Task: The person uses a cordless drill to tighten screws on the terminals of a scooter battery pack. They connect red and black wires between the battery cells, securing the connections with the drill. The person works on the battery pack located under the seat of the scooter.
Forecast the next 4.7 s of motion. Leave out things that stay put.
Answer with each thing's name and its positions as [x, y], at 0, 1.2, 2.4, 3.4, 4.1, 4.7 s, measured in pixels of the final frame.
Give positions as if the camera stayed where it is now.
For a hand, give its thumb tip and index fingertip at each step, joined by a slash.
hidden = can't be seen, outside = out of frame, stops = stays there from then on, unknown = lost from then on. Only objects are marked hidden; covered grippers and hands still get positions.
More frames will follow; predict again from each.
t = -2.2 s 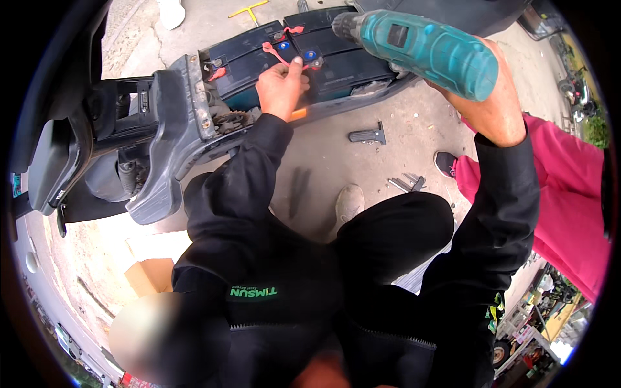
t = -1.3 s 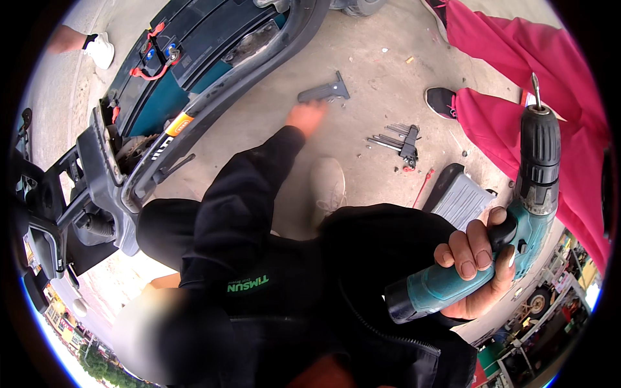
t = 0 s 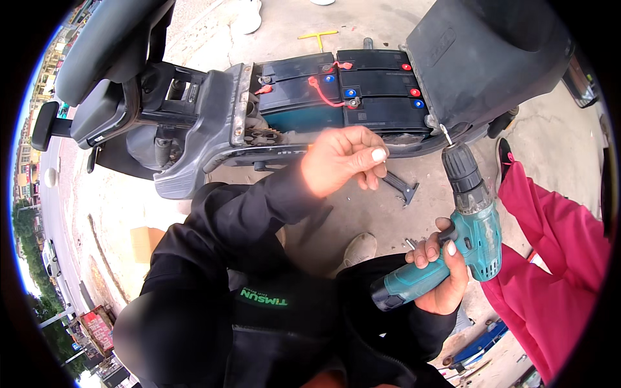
teal cordless drill: [471, 233] [411, 201] [377, 177] [367, 137] [344, 37] [323, 26]
curved red battery jumper wire: [323, 98] [323, 98] [333, 99] stops
small silver terminal screw: hidden [332, 100] [347, 103] hidden hidden hidden
left hand: [381, 152]/[383, 157] [322, 102]/[345, 94] [327, 72]/[331, 73] [332, 73]/[341, 78] [330, 80]/[333, 75] [330, 82]/[324, 76]
right hand: [451, 244]/[439, 220] [370, 212]/[378, 191] [354, 183]/[352, 174] [354, 148]/[362, 135] [355, 69]/[368, 70] [348, 57]/[354, 54]

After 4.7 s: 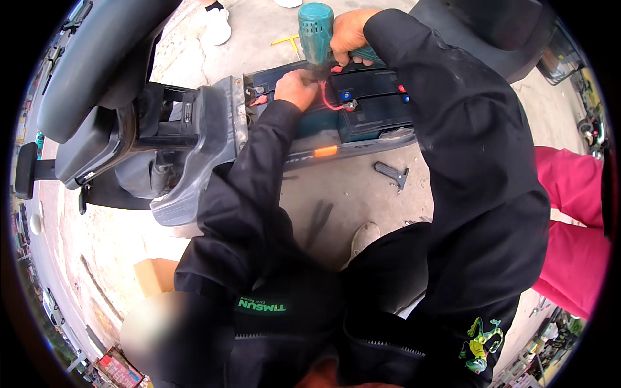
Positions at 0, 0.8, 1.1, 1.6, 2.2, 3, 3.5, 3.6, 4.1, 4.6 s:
teal cordless drill: [318, 35] [324, 35] [324, 37] [325, 37] [323, 40] [320, 40] [316, 39] [323, 34] [454, 142] [476, 197]
left hand: [321, 86]/[313, 81] [329, 94]/[315, 86] [328, 95]/[314, 87] [327, 96]/[322, 93] [322, 110]/[323, 94] [326, 112]/[329, 95] [323, 110]/[324, 93] [323, 108]/[324, 91] [319, 82]/[324, 77] [317, 82]/[313, 80]
right hand: [345, 64]/[349, 60] [350, 67]/[354, 57] [353, 65]/[354, 59] [353, 65]/[358, 59] [349, 67]/[352, 61] [358, 48]/[355, 43] [350, 51]/[334, 40] [351, 50]/[346, 38] [430, 152]/[429, 132] [465, 205]/[451, 185]

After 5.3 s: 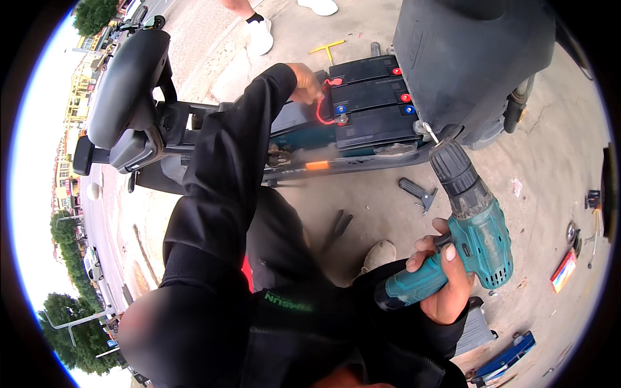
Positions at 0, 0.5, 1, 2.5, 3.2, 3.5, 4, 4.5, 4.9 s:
teal cordless drill: [474, 233] [473, 248] [473, 260] [453, 333] [404, 326] [406, 326] [410, 313] [415, 295] [416, 313]
curved red battery jumper wire: [318, 112] [331, 118] [335, 121] [317, 111] stops
left hand: [323, 96]/[319, 93] [333, 115]/[337, 112] [338, 115]/[338, 113] [384, 186]/[381, 181] [385, 268]/[388, 263] [409, 255]/[409, 247] [403, 234]/[402, 230] [410, 226]/[408, 219] [408, 200]/[409, 194]
right hand: [450, 245]/[443, 219] [454, 253]/[443, 227] [449, 268]/[440, 241] [441, 326]/[445, 323] [393, 323]/[398, 323] [394, 322]/[395, 322] [397, 310]/[398, 310] [400, 294]/[402, 294] [402, 310]/[404, 310]

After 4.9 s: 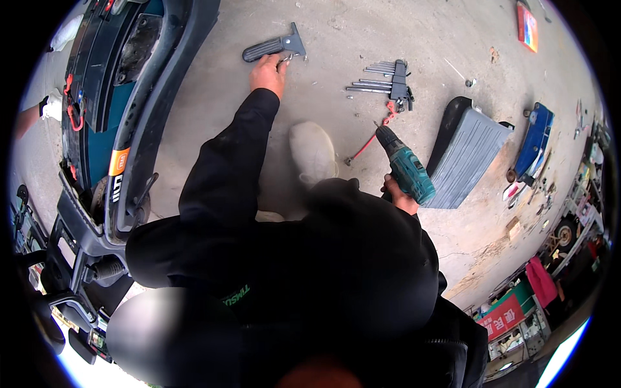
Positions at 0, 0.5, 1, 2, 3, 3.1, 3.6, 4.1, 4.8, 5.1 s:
teal cordless drill: [406, 169] [378, 127] [372, 122] [486, 177] outside [261, 11] [201, 60] [223, 63] hidden hidden
red battery jumper wire with ring ends: [367, 145] [367, 145] [367, 145] [367, 145] [53, 179] [60, 197] [71, 174] [74, 168] [110, 46] [114, 7]
small silver terminal screw: hidden hidden [268, 65] [517, 151] outside [128, 36] [114, 87] [125, 100] hidden hidden
left hand: [285, 62]/[280, 56] [266, 63]/[273, 57] [256, 69]/[267, 60] [375, 132]/[360, 122] [96, 155]/[79, 100] [87, 179]/[81, 126] [89, 163]/[94, 126] [92, 153]/[93, 116] [98, 14]/outside outside
right hand: [387, 178]/[390, 175] [354, 147]/[355, 129] [342, 144]/[339, 118] [481, 194]/[475, 179] [312, 79]/[268, 47] [257, 85]/[233, 57] [198, 119]/[193, 91] [213, 118]/[210, 92] unknown

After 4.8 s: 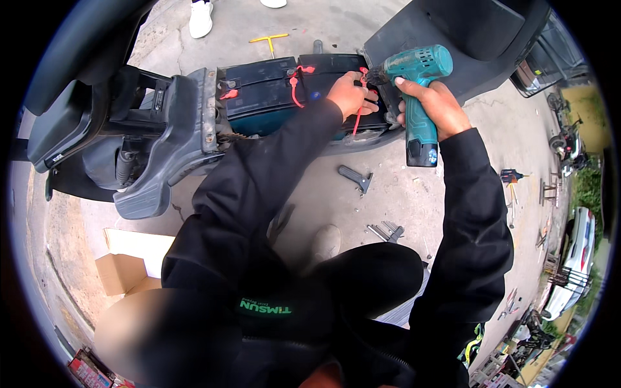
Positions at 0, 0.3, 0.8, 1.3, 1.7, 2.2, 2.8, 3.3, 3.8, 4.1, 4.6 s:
teal cordless drill: [417, 76] [393, 40] [389, 34] [381, 29] [384, 30] [389, 36] [384, 32] [384, 32] [376, 26] [384, 29] [376, 32]
red battery jumper wire with ring ends: [359, 114] [368, 94] [364, 71] [365, 72] [364, 71] [364, 72] [365, 72] [367, 72] [358, 67] [362, 71] [368, 96]
left hand: [367, 88]/[364, 78] [371, 74]/[371, 67] [375, 88]/[370, 84] [377, 96]/[368, 81] [379, 91]/[369, 81] [380, 90]/[370, 80] [381, 90]/[373, 84] [383, 91]/[375, 86] [376, 88]/[370, 88] [377, 92]/[369, 97] [365, 71]/[362, 65]
right hand: [397, 81]/[399, 89] [375, 48]/[383, 54] [371, 44]/[383, 50] [365, 41]/[378, 46] [368, 42]/[380, 47] [373, 48]/[383, 52] [371, 47]/[382, 52] [369, 48]/[381, 54] [359, 44]/[372, 49] [366, 47]/[376, 53] [363, 50]/[369, 51]

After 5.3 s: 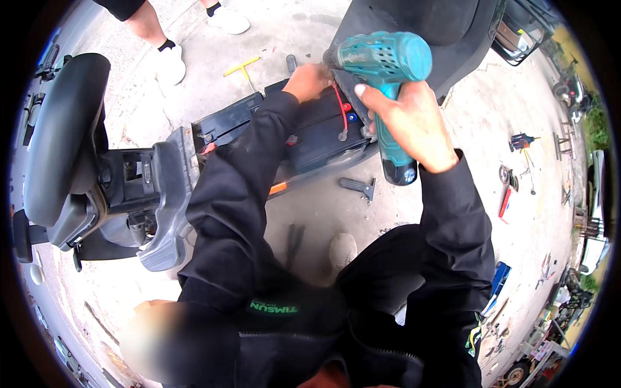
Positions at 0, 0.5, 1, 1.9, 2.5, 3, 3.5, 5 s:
teal cordless drill: [386, 68] [444, 193] [447, 196] [448, 192] [443, 189] [439, 189] [437, 187] [446, 193]
red battery jumper wire with ring ends: [342, 107] [337, 108] [335, 107] [321, 108] [321, 109] hidden hidden [315, 104]
left hand: [330, 82]/[330, 80] [330, 79]/[326, 77] [331, 77]/[327, 74] [328, 78]/[327, 79] [325, 79]/[325, 80] [295, 65]/[297, 65] [288, 61]/[290, 61] [325, 77]/[326, 76]
right hand: [364, 91]/[372, 91] [431, 210]/[427, 191] [432, 214]/[424, 193] [437, 210]/[427, 188] [435, 206]/[424, 185] [426, 206]/[422, 194] [424, 205]/[424, 183] [435, 210]/[426, 186]

